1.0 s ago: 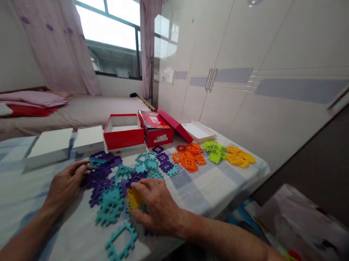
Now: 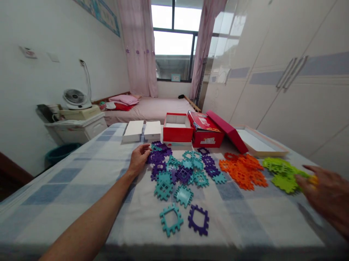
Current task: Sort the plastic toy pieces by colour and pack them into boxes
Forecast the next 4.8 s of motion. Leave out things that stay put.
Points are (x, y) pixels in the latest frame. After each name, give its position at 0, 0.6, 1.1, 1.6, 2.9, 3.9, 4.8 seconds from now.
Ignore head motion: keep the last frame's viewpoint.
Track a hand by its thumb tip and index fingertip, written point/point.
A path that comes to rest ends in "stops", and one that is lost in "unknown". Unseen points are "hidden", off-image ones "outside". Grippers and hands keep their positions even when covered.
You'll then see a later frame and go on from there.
purple ring piece: (203, 152) (203, 152) (203, 152) (203, 152) hidden (173, 148) (169, 151)
small purple toy pieces: (210, 167) (205, 161) (204, 160) hidden (211, 170) hidden (208, 160)
small teal toy piece: (155, 148) hidden hidden hidden (147, 148) (148, 147) (158, 150)
left hand: (151, 150)/(151, 146) (161, 146)/(159, 142) (155, 147)/(159, 141) (154, 153)/(157, 148) (150, 147)/(151, 144) (150, 147)/(152, 144) (161, 152)/(161, 146)
right hand: (290, 173)/(289, 160) (200, 163)/(197, 154) (201, 160)/(199, 153) (196, 163)/(193, 157) (192, 153)/(193, 146) (173, 153)/(172, 145) (205, 164)/(202, 156)

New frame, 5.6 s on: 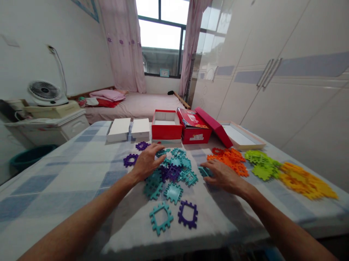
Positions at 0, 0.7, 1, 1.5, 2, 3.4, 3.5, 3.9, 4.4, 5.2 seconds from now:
purple square frame piece: (188, 214) (188, 214) (188, 214) (188, 214) (188, 214) (191, 211) (191, 212) (187, 167) (177, 165) (171, 152)
small teal toy piece: (205, 172) (199, 170) (201, 170) (191, 173) hidden hidden hidden hidden hidden hidden
purple lattice piece: (173, 173) (173, 173) (173, 173) (173, 173) (174, 172) (166, 173) (166, 173) (164, 171) (162, 167) (140, 156)
left hand: (166, 154)/(167, 149) (165, 150)/(165, 146) (173, 149)/(170, 148) (162, 161)/(166, 156) (178, 167)/(174, 162) (168, 177)/(166, 172) (167, 175)/(167, 173) (167, 177)/(166, 169) (166, 171)/(169, 162) (143, 157)/(139, 155)
right hand: (205, 176)/(200, 167) (204, 171)/(198, 169) (212, 175)/(206, 173) (189, 176)/(185, 165) (189, 166)/(185, 160) (196, 224)/(183, 200) (196, 216)/(185, 201) (187, 162)/(184, 161) (170, 157)/(169, 152) (172, 145)/(166, 143)

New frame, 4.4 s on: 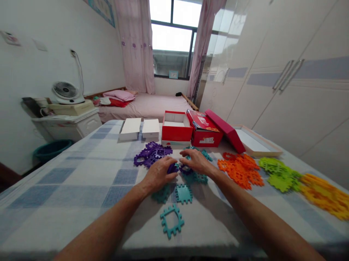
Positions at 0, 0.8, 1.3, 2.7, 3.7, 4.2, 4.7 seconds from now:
purple square frame piece: (186, 167) (181, 154) hidden hidden hidden hidden hidden
teal square frame piece: (172, 220) (172, 220) (172, 220) (172, 220) (172, 217) (192, 164) hidden
teal solid square piece: (183, 194) (183, 194) (183, 194) (190, 176) (192, 165) hidden hidden
teal lattice pieces: (161, 194) (161, 194) (164, 186) (178, 182) hidden hidden hidden
purple lattice piece: (172, 168) (151, 156) hidden hidden hidden hidden hidden
left hand: (176, 173)/(179, 163) (153, 157)/(149, 155) (166, 190)/(159, 183) (173, 190)/(180, 174) (146, 146)/(146, 143) (153, 146)/(149, 143) (192, 151)/(194, 149)
right hand: (180, 159)/(178, 154) (182, 146)/(176, 144) (169, 172)/(173, 163) (196, 179)/(196, 167) (174, 229)/(171, 206) (197, 168)/(194, 160) (196, 168)/(193, 161)

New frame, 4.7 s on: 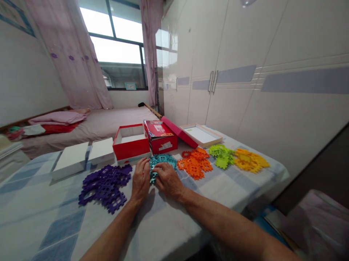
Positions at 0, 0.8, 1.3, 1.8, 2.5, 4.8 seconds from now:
yellow toy pieces: hidden hidden hidden (243, 154) (243, 153) (203, 136)
left hand: (147, 162)/(151, 159) (152, 169)/(157, 166) (152, 169)/(157, 166) (153, 168)/(156, 166) (155, 169)/(156, 167) (155, 171)/(155, 168)
right hand: (155, 178)/(151, 171) (157, 174)/(150, 170) (157, 173)/(150, 169) (202, 150)/(199, 143) (236, 153)/(246, 153) (242, 151)/(246, 148)

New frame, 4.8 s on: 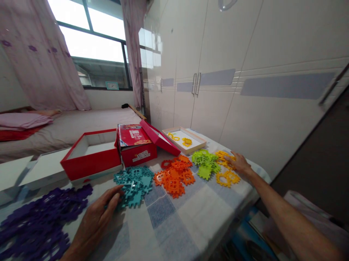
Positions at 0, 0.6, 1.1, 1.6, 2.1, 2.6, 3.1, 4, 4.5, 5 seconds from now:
yellow toy pieces: (223, 156) (222, 156) (225, 151) (229, 146) (185, 139) (183, 143) stops
yellow toy pieces: hidden hidden hidden (225, 162) (225, 162) (225, 162) (225, 161) (233, 159) (233, 158) (211, 151)

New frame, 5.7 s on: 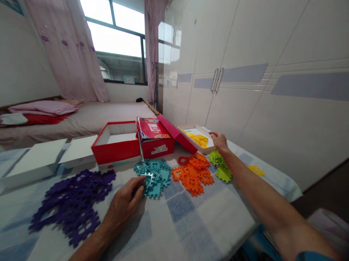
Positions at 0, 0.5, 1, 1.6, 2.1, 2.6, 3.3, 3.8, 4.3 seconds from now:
pink box lid: (177, 133) (177, 133) (177, 133) (177, 133) (177, 133) (177, 133) (177, 133) (176, 127) (201, 131)
yellow frame pieces: (250, 184) (250, 184) (250, 184) (252, 184) (251, 185) (257, 185) (203, 139) (203, 139) hidden
right hand: (212, 135)/(209, 134) (250, 168)/(257, 170) (256, 168)/(257, 173) (259, 177)/(261, 179) (247, 185)/(252, 184) (251, 182)/(255, 173) (190, 141)/(190, 133) (184, 140)/(187, 138) (216, 131)/(216, 131)

